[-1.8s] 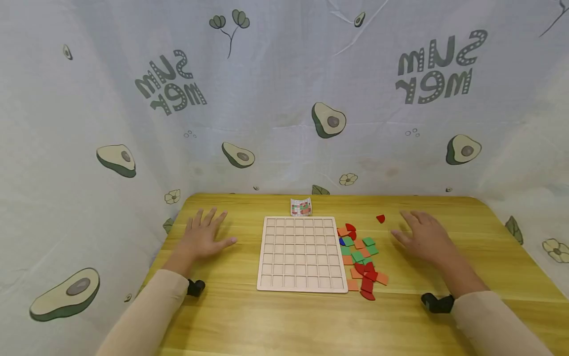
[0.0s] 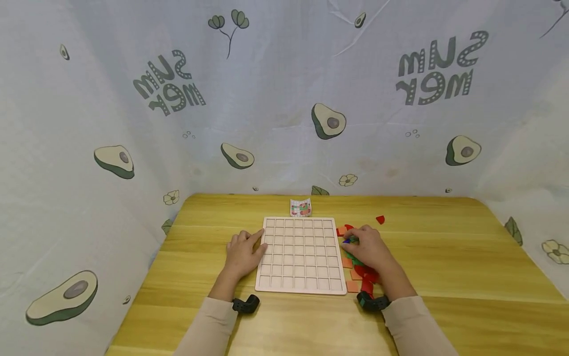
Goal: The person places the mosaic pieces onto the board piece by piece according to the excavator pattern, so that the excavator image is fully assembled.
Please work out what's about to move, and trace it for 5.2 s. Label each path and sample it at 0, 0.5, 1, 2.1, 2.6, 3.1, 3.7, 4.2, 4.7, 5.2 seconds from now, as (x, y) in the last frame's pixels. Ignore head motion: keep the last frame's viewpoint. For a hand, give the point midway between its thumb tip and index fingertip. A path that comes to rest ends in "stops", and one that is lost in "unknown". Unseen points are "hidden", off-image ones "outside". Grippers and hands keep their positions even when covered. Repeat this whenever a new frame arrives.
small blue quarter-circle tile: (348, 240) (345, 239) (343, 238) (332, 240) stops
orange square tile: (341, 231) (341, 231) (341, 231) hidden (342, 230) (342, 232) (333, 250) stops
right hand: (355, 245) (358, 244) (351, 243) (346, 238) (353, 233) (354, 235) (345, 253) (342, 253) (361, 257) (368, 275)

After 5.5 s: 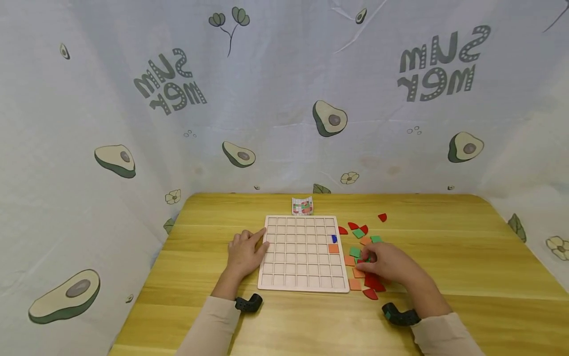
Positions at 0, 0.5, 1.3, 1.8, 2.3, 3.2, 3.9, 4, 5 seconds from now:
red quarter-circle tile: (364, 264) (359, 261) (353, 255) (336, 257) stops
red quarter-circle tile: hidden hidden hidden hidden hidden (372, 276) (366, 269) (365, 269) (347, 272)
right hand: (371, 269) (372, 265) (362, 264) (347, 264) (354, 258) (387, 282) (377, 275) (376, 274) (362, 274)

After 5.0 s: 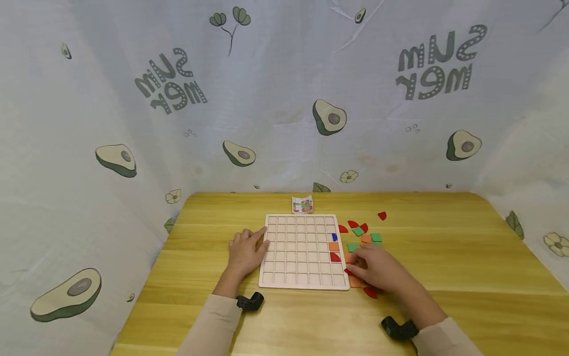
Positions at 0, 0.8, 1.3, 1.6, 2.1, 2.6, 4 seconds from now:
red quarter-circle tile: (348, 270) (336, 268) stops
orange square tile: (349, 257) (349, 257) (349, 257) (349, 257) (349, 258) (345, 262) (323, 265)
right hand: (362, 271) (347, 272) (348, 270) (360, 263) (361, 264) (358, 268) (370, 253)

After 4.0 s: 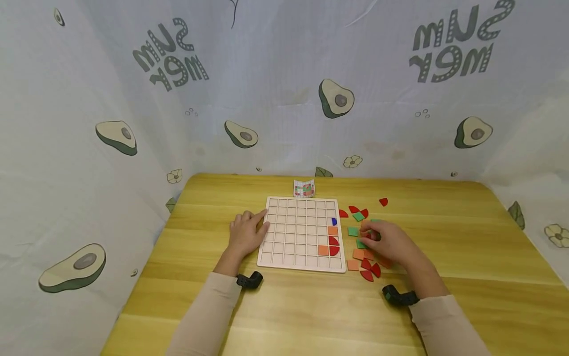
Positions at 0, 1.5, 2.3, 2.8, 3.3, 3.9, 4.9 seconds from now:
orange square tile: (365, 233) (323, 239) stops
green square tile: (353, 231) (353, 231) (353, 231) (352, 232) (338, 231) (322, 230) (323, 230)
right hand: (371, 241) (333, 243) (353, 237) (365, 238) (350, 235) (335, 233) (370, 222)

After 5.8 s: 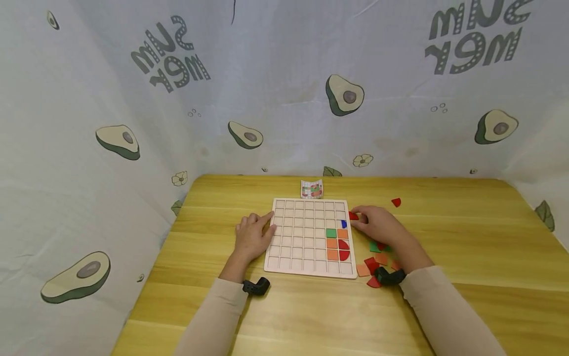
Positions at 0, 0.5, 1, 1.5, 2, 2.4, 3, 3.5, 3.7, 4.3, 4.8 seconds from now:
green square tile: hidden hidden hidden (370, 218) (371, 220) (365, 220) (332, 224) stops
right hand: (363, 220) (344, 224) (362, 216) (381, 221) (381, 222) (380, 223) (346, 226) (348, 223) (360, 218) (374, 213) (367, 214)

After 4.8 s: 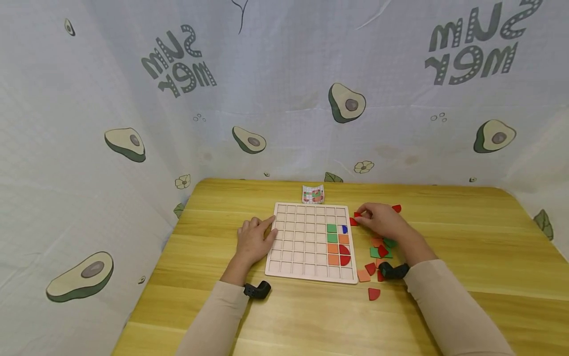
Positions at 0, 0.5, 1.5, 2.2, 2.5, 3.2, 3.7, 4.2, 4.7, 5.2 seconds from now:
red quarter-circle tile: (357, 215) (333, 219) (330, 218) (330, 220) (330, 220) (330, 220) (330, 220) (330, 220) (330, 220) hidden
orange square tile: hidden hidden hidden hidden hidden (381, 234) (379, 233) (355, 226) (331, 225) (321, 221)
right hand: (368, 219) (342, 223) (340, 222) (353, 221) (375, 227) (394, 238) (391, 236) (367, 230) (341, 227) (332, 223)

